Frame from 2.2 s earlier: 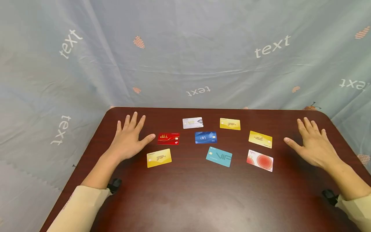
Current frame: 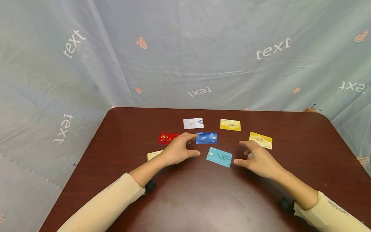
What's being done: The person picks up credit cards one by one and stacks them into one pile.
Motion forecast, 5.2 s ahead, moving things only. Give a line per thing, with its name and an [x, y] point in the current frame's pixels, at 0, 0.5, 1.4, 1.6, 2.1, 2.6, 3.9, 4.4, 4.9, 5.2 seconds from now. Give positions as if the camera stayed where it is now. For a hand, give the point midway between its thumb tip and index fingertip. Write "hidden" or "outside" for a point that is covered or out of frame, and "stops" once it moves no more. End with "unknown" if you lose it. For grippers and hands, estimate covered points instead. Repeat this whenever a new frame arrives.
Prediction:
teal VIP card: [219, 157] [219, 157] [220, 157] [220, 157] [219, 157] [218, 157] [216, 170] [215, 177] [214, 182] [214, 183]
left hand: [192, 144] [199, 151] [203, 153] [203, 153] [203, 154] [201, 155] [198, 166] [197, 173] [195, 179] [195, 180]
right hand: [228, 151] [221, 155] [219, 160] [219, 161] [219, 160] [218, 158] [216, 166] [216, 172] [215, 177] [215, 178]

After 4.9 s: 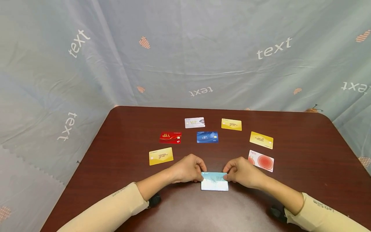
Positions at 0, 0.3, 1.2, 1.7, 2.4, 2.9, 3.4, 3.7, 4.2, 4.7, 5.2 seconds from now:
left hand: [196, 177] [196, 178] [196, 178] [200, 170] [211, 150] [223, 144] [235, 144] [239, 148] [241, 153] [243, 155] [243, 156]
right hand: [215, 176] [216, 177] [216, 177] [215, 173] [234, 159] [250, 155] [261, 157] [262, 159] [262, 162] stops

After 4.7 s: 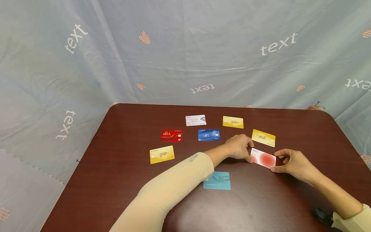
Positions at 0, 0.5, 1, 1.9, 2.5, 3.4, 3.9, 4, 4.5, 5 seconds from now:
white card with red circles: [263, 159] [263, 158] [264, 158] [265, 159] [262, 158] [251, 157] [244, 157] [243, 156] [235, 158] [226, 164]
left hand: [244, 153] [245, 154] [244, 155] [246, 153] [243, 153] [233, 152] [227, 151] [225, 151] [216, 154] [208, 159]
right hand: [263, 162] [263, 163] [263, 162] [264, 160] [261, 157] [252, 156] [245, 156] [244, 155] [236, 156] [227, 162]

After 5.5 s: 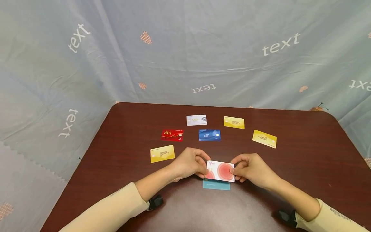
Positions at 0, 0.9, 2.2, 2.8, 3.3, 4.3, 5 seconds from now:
white card with red circles: [220, 171] [216, 179] [216, 180] stops
left hand: [202, 167] [199, 175] [199, 177] [197, 177] [197, 177] [197, 173] [175, 149]
right hand: [221, 168] [216, 175] [217, 178] [217, 178] [217, 178] [217, 170] [209, 153]

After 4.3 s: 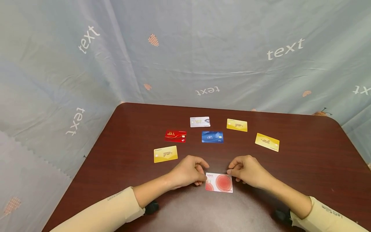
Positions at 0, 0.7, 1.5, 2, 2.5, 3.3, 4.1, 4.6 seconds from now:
left hand: [200, 174] [178, 150] [155, 140] [148, 144] [150, 152] [151, 156] stops
right hand: [220, 171] [212, 154] [188, 146] [175, 150] [170, 150] [168, 152] stops

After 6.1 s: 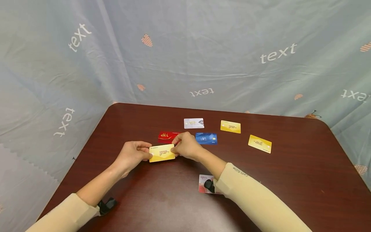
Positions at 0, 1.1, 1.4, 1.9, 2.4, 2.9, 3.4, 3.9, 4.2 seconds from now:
yellow card: [162, 153] [175, 157] [179, 160] [187, 164] [198, 168] [208, 172] [213, 179] [213, 183] [213, 183]
left hand: [146, 151] [158, 154] [162, 156] [169, 159] [180, 162] [191, 168] [196, 174] [195, 178] [195, 178]
right hand: [164, 148] [177, 153] [181, 155] [189, 160] [200, 164] [209, 168] [214, 173] [213, 177] [213, 179]

